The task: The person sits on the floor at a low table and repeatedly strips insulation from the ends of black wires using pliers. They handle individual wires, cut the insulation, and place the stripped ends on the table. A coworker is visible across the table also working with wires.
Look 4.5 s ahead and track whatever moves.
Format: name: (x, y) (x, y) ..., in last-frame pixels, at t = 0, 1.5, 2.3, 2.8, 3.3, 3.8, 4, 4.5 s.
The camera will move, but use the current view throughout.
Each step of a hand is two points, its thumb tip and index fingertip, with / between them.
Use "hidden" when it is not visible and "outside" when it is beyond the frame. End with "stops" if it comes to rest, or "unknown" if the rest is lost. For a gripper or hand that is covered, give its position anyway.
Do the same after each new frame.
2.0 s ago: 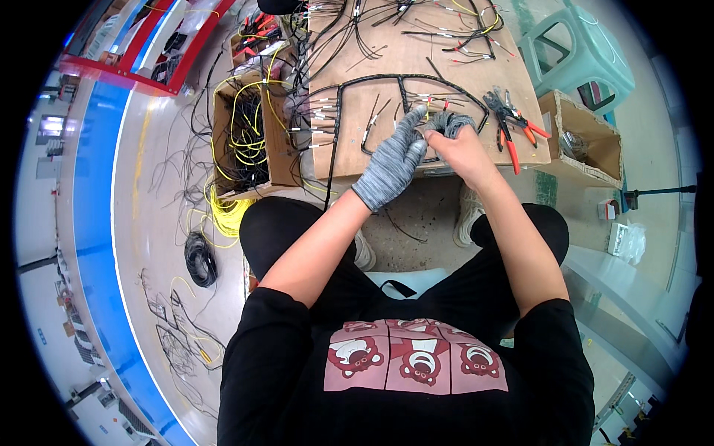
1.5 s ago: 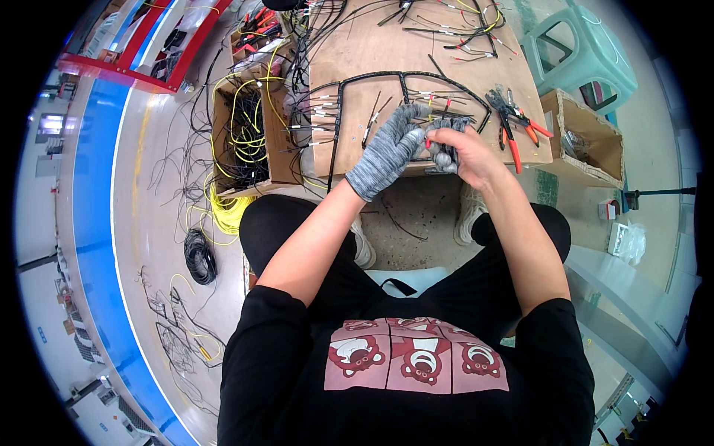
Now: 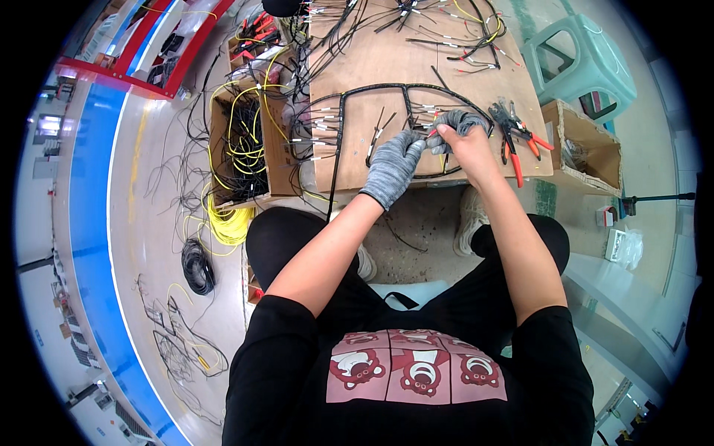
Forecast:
red-handled crimping pliers: (512, 134) (514, 136) (528, 145) (463, 168) (459, 170) (457, 169) (456, 170) (489, 146)
left hand: (421, 141)/(416, 142) (419, 139)/(420, 139) (419, 148)/(422, 152) (418, 156)/(421, 157) (418, 159)/(416, 153) (421, 155)/(423, 152) (421, 154)/(422, 152) (403, 140)/(407, 139)
right hand: (440, 129)/(436, 131) (511, 163)/(542, 127) (530, 179)/(531, 162) (489, 198)/(494, 161) (486, 194)/(485, 159) (481, 194)/(482, 180) (477, 194)/(476, 179) (492, 174)/(499, 164)

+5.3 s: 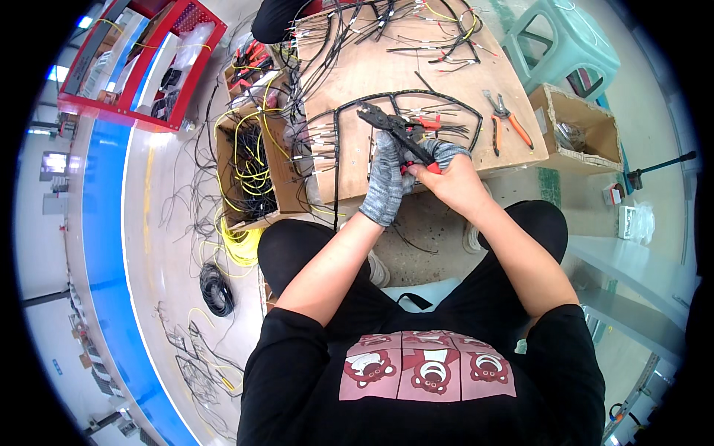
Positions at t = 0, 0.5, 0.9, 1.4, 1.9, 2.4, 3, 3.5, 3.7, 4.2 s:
red-handled crimping pliers: (406, 136) (438, 112) (440, 109) (444, 105) (434, 105) (436, 100) (430, 97) (432, 94) (427, 96) (421, 101)
left hand: (374, 129)/(418, 131) (420, 144)/(425, 135) (403, 141)/(407, 136) (420, 142)/(424, 139) (405, 133)/(408, 138) (407, 138)/(406, 140) (418, 146)/(418, 142) stops
right hand: (413, 169)/(414, 157) (424, 144)/(422, 141) (426, 143)/(425, 143) (425, 142)/(427, 138) (422, 138)/(423, 138) (434, 133)/(434, 130) (430, 129)/(431, 129) (431, 125)/(432, 126) (430, 129)/(430, 128) (428, 134)/(432, 135)

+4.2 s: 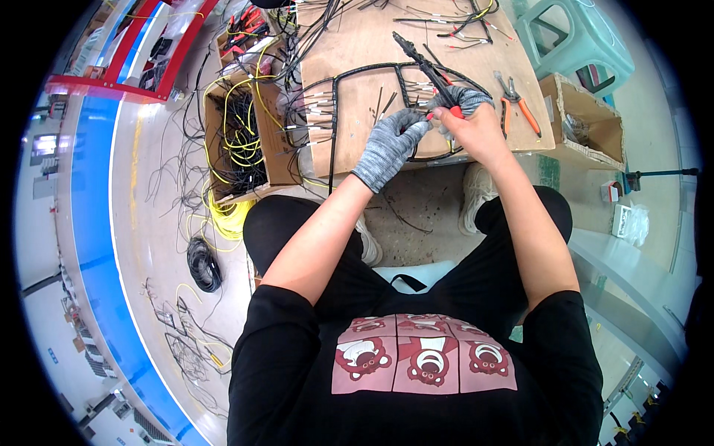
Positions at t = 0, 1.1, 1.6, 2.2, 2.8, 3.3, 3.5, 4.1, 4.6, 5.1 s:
red-handled crimping pliers: (431, 76) (464, 280) (494, 252) (481, 202) (459, 143) (455, 137) (454, 141) (468, 118) (421, 108) (406, 118)
left hand: (426, 124)/(426, 123) (415, 120)/(415, 122) (407, 124)/(408, 126) (412, 128)/(413, 129) (421, 133)/(422, 130) (421, 130)/(420, 129) (421, 131)/(420, 131) (402, 119)/(403, 118) (365, 106)/(405, 110) (376, 103)/(413, 101)
right hand: (436, 111)/(440, 112) (475, 306)/(471, 297) (505, 298)/(485, 272) (496, 250)/(484, 222) (490, 169)/(489, 140) (482, 156)/(480, 134) (477, 160)/(475, 137) (486, 137)/(485, 124) (420, 138)/(422, 126) (417, 148)/(418, 129)

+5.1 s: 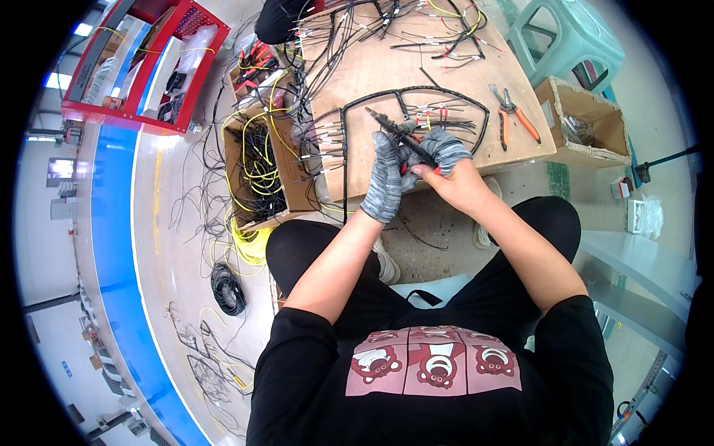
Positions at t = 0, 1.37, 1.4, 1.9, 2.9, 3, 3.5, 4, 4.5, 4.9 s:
red-handled crimping pliers: (406, 140) (470, 84) (467, 84) (448, 92) (430, 106) (429, 107) (546, 139) (473, 294) (495, 176) (469, 154)
left hand: (378, 130)/(413, 124) (432, 136)/(432, 133) (434, 137)/(433, 133) (436, 136)/(435, 133) (442, 141)/(440, 136) (441, 141)/(440, 135) (432, 136)/(432, 137) (429, 131)/(431, 132) (428, 136)/(429, 137) (434, 143)/(435, 139)
right hand: (419, 167)/(418, 149) (466, 110)/(464, 103) (464, 111)/(463, 105) (456, 119)/(456, 108) (454, 131)/(451, 121) (455, 132)/(452, 123) (535, 165)/(547, 146) (472, 324)/(465, 311) (506, 211)/(514, 207) (498, 183)/(499, 153)

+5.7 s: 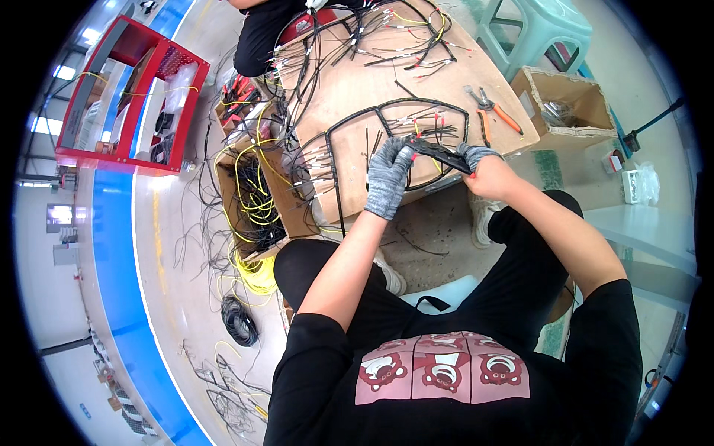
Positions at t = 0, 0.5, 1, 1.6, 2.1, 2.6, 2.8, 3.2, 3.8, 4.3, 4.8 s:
red-handled crimping pliers: (445, 155) (449, 120) (379, 137) (387, 131) (444, 85) (417, 100) (406, 102) (402, 98) (404, 100) (398, 112) (385, 124)
left hand: (410, 149)/(411, 146) (363, 147)/(363, 141) (337, 159)/(358, 141) (364, 156)/(361, 139) (365, 145)/(362, 148) (378, 152)/(379, 153) (384, 153)/(385, 152) (395, 149)/(391, 148) (403, 154)/(405, 148) (403, 157)/(405, 154) (407, 158)/(406, 152)
right hand: (468, 171)/(463, 155) (465, 145)/(463, 134) (384, 168)/(386, 155) (385, 159)/(388, 152) (433, 115)/(428, 110) (416, 129)/(411, 124) (407, 130)/(405, 124) (413, 125)/(410, 117) (421, 130)/(419, 113) (421, 136)/(422, 127) (417, 146)/(413, 129)

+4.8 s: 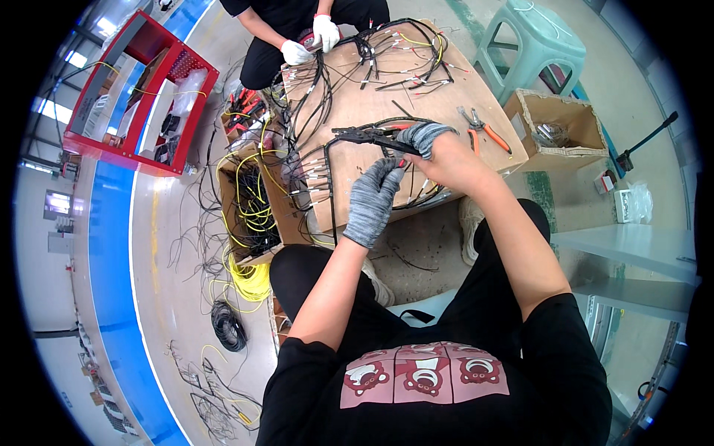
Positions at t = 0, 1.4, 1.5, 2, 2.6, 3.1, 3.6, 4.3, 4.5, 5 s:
red-handled crimping pliers: (379, 137) (480, 238) (470, 299) (465, 320) (445, 192) (442, 181) (425, 176) (422, 141) (386, 153) (397, 148)
handful of red wire terminals: hidden hidden hidden hidden hidden hidden hidden (357, 184) (375, 186) (374, 190)
left hand: (399, 170)/(399, 166) (390, 170)/(393, 169) (397, 165)/(401, 164) (388, 169)/(393, 168) (405, 182)/(406, 176) (400, 177)/(401, 171) (391, 170)/(392, 165) (330, 177)/(346, 159) (347, 176)/(368, 157) (355, 173)/(372, 162)
right hand: (408, 158)/(405, 143) (492, 268)/(485, 251) (481, 319)/(480, 312) (464, 348)/(455, 332) (474, 221)/(474, 181) (469, 197)/(467, 180) (448, 197)/(445, 181) (414, 169)/(413, 168) (386, 181)/(386, 175) (395, 171)/(392, 168)

